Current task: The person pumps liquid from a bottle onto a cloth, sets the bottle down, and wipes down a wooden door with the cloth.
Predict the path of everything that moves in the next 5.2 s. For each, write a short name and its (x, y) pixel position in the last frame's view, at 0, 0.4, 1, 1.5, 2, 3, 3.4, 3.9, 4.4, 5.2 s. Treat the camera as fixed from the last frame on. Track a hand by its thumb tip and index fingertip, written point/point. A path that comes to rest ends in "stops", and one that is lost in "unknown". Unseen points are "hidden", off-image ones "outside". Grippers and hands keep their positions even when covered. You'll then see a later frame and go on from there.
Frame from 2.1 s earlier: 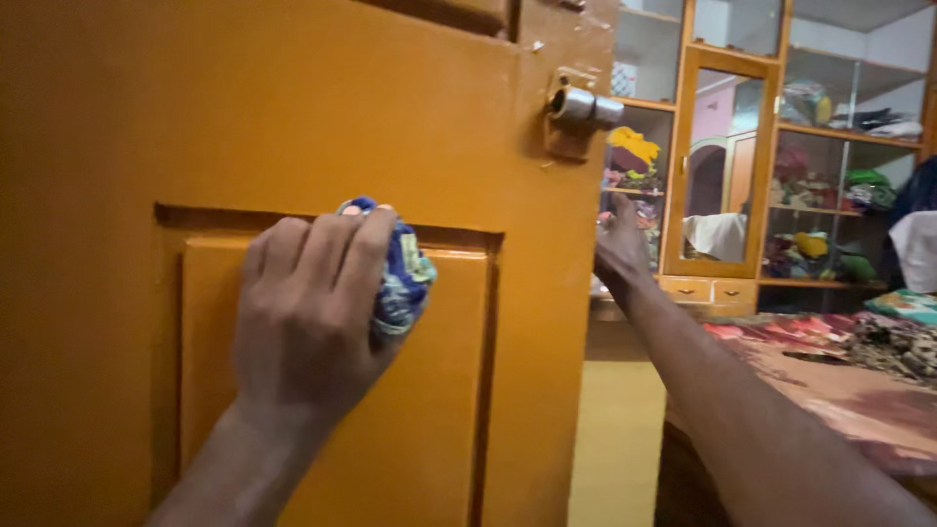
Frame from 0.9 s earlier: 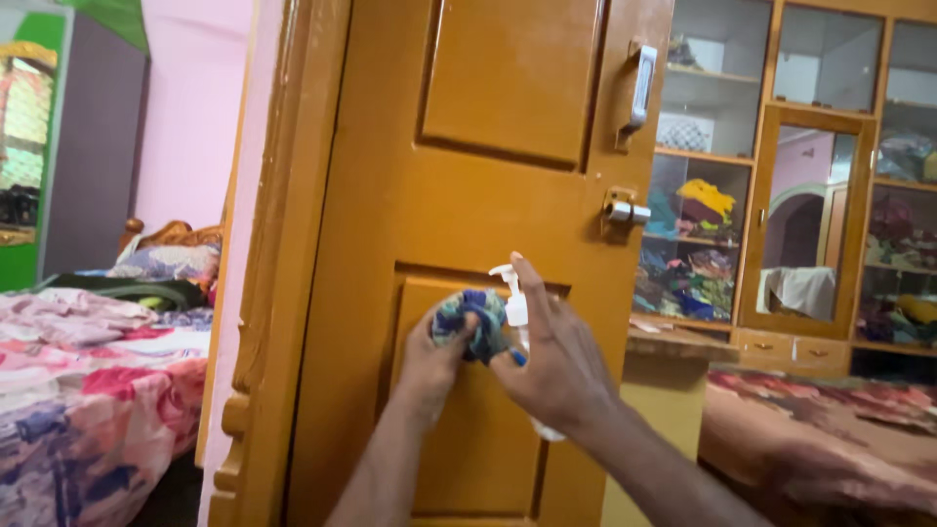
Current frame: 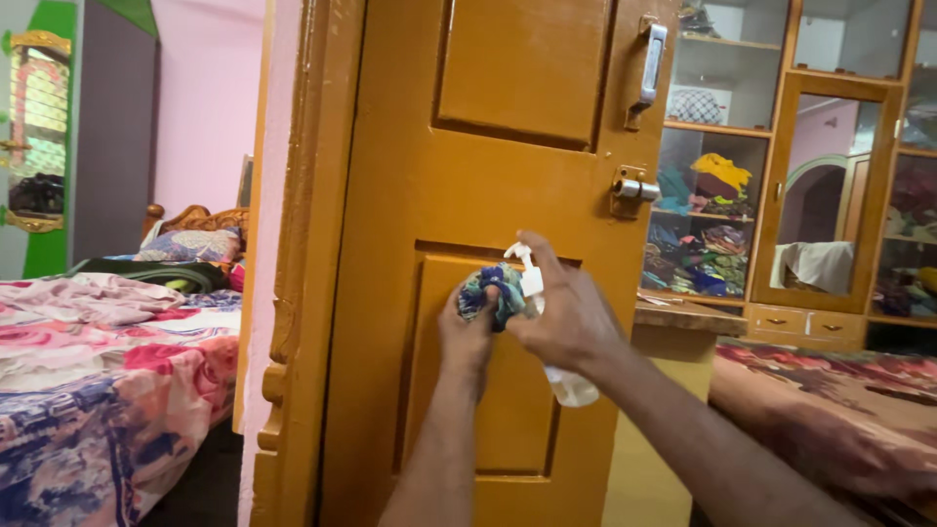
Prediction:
blue and green patterned cloth: (490, 296) (497, 293) (495, 300) (492, 305) (496, 308) (497, 308) (491, 310) (510, 313) (545, 325) (458, 274)
clear pump bottle with blue label: (548, 325) (568, 333) (589, 335) (595, 344) (608, 355) (682, 267) (666, 273) stops
left hand: (497, 287)/(488, 280) (500, 284)/(488, 276) (502, 290)/(490, 286) (500, 297)/(485, 290) (503, 298)/(489, 292) (493, 302)/(487, 295) (491, 313)/(486, 313) (534, 320)/(533, 313) (548, 316)/(551, 314) (438, 289)/(425, 268)
right hand: (517, 322)/(522, 238) (529, 319)/(525, 249) (543, 316)/(540, 247) (545, 327)/(541, 249) (556, 335)/(550, 262) (664, 254)/(705, 205) (648, 253)/(675, 232) (665, 251)/(698, 237) (647, 253)/(648, 266) (475, 284)/(471, 259)

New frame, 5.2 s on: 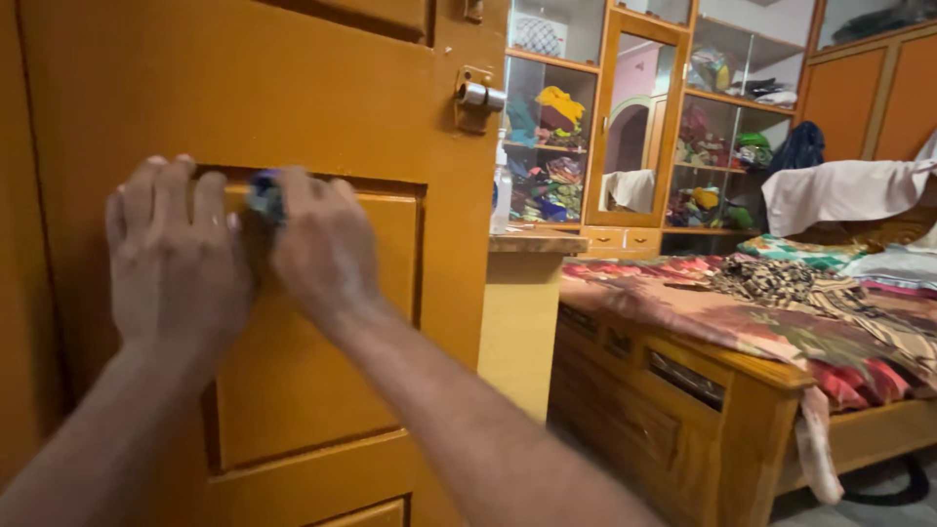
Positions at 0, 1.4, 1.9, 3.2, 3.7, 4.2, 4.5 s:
blue and green patterned cloth: (265, 199) (315, 197) (240, 190) (311, 196) (222, 191) (243, 177) (341, 201)
left hand: (236, 220)/(210, 190) (239, 239)/(223, 205) (219, 245)/(225, 217) (230, 244)/(222, 210) (200, 247)/(223, 212) (194, 245)/(215, 206) (219, 247)/(213, 200)
right hand: (292, 213)/(283, 179) (324, 222)/(315, 181) (280, 210)/(246, 176) (332, 208)/(308, 180) (253, 204)/(215, 171) (277, 210)/(247, 171) (355, 208)/(341, 178)

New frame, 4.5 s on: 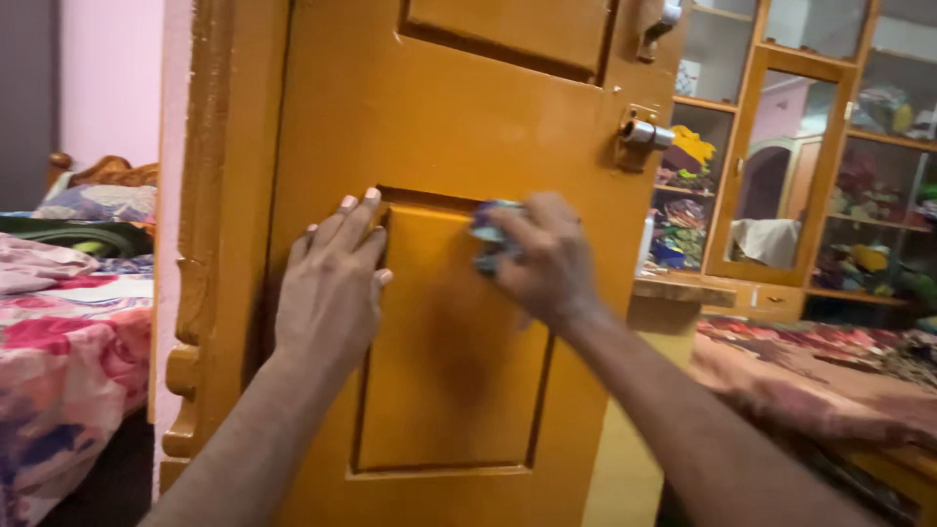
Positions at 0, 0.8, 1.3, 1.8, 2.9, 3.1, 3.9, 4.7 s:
blue and green patterned cloth: (490, 237) (537, 230) (534, 249) (459, 257) (416, 240) (497, 294) (574, 260) (574, 290)
left hand: (379, 275)/(379, 233) (409, 288)/(388, 201) (409, 284)/(389, 220) (414, 259)/(396, 218) (397, 213)/(396, 220) (395, 215)/(399, 212) stops
right hand: (502, 245)/(494, 215) (542, 243)/(532, 217) (542, 248)/(526, 217) (478, 239)/(462, 219) (416, 238)/(416, 215) (487, 240)/(481, 220) (553, 234)/(558, 227) (489, 222)/(493, 223)

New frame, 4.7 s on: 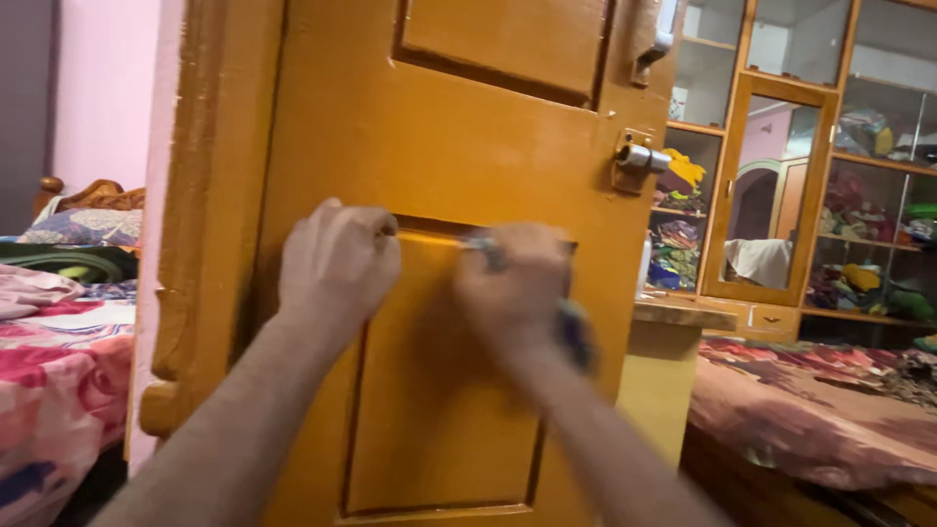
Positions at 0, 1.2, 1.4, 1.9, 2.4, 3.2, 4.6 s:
blue and green patterned cloth: (564, 315) (572, 324) (409, 272) (404, 260) (613, 329) (555, 359) (565, 274)
left hand: (378, 236)/(385, 234) (379, 238)/(389, 231) (375, 246)/(389, 240) (376, 241)/(387, 231) (397, 249)/(408, 234) (517, 366)/(497, 251) (501, 384)/(498, 253)
right hand: (479, 246)/(483, 247) (490, 241)/(496, 254) (414, 253)/(414, 242) (405, 246)/(413, 244) (530, 248)/(541, 253) (582, 375)/(560, 337) (583, 300)/(571, 267)

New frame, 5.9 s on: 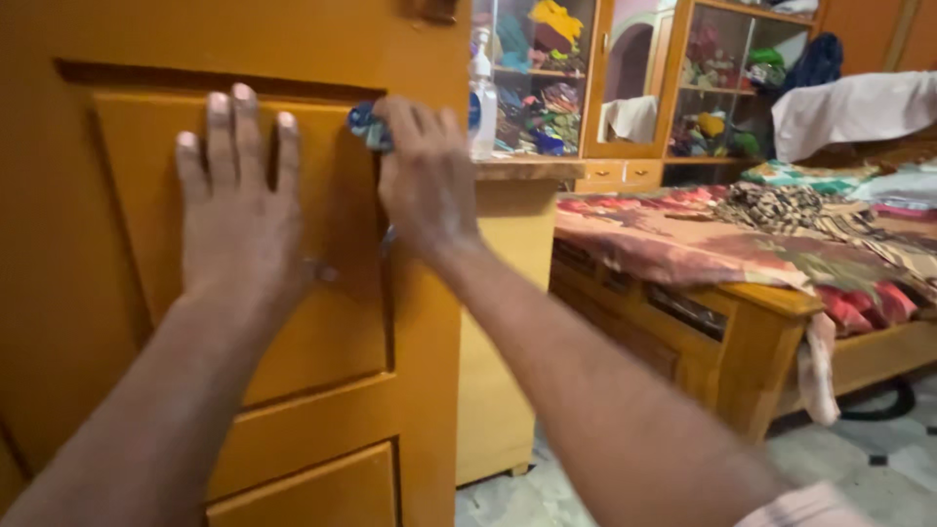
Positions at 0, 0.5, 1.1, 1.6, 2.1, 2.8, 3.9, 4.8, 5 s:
blue and green patterned cloth: (370, 129) (374, 129) (370, 216) (373, 354) (248, 404) (174, 484) outside (21, 335) (81, 361)
left hand: (329, 274)/(285, 118) (320, 290)/(281, 130) (317, 309)/(284, 151) (278, 349)/(276, 283) (207, 435)/(212, 399) (108, 462)/(112, 434) outside outside outside
right hand: (403, 160)/(385, 122) (404, 142)/(381, 114) (401, 214)/(375, 194) (393, 379)/(377, 350) (281, 409)/(261, 382) (206, 441)/(179, 418) outside (35, 306)/(15, 289) (45, 297)/(9, 287)

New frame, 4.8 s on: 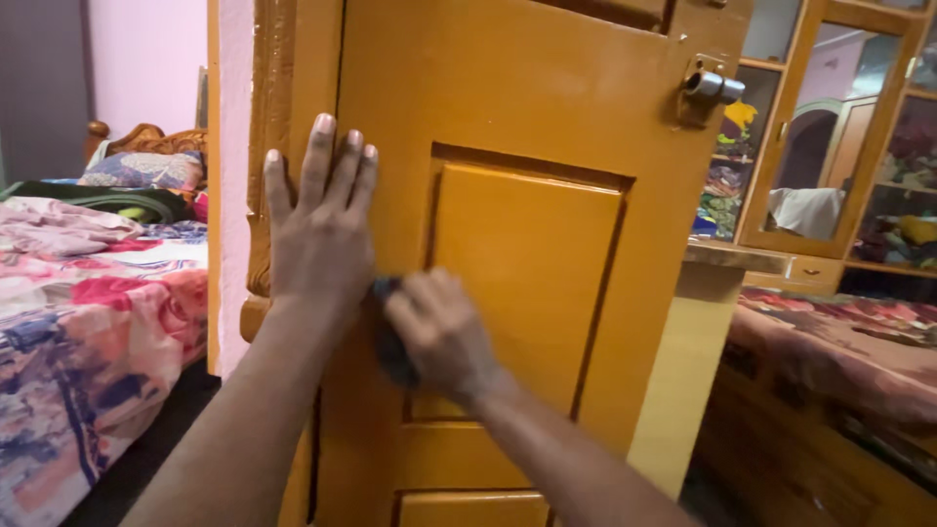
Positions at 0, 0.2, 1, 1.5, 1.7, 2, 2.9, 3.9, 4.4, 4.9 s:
blue and green patterned cloth: (389, 337) (420, 364) (438, 275) (436, 434) (441, 270) (431, 350) (572, 197) (483, 194) (484, 188) (559, 212)
left hand: (353, 211)/(367, 150) (352, 218)/(367, 154) (356, 225)/(368, 164) (371, 226)/(380, 169) (377, 223)/(389, 173) (371, 238)/(374, 177) (446, 216)/(429, 146) (453, 205)/(469, 147) (435, 213)/(459, 152) (453, 212)/(445, 146)
right hand: (398, 318)/(394, 304) (406, 313)/(393, 303) (424, 198)/(424, 187) (418, 384)/(413, 374) (444, 189)/(445, 172) (431, 326)/(430, 303) (571, 206)/(568, 181) (499, 197)/(500, 175) (482, 212)/(481, 187) (561, 199)/(561, 186)

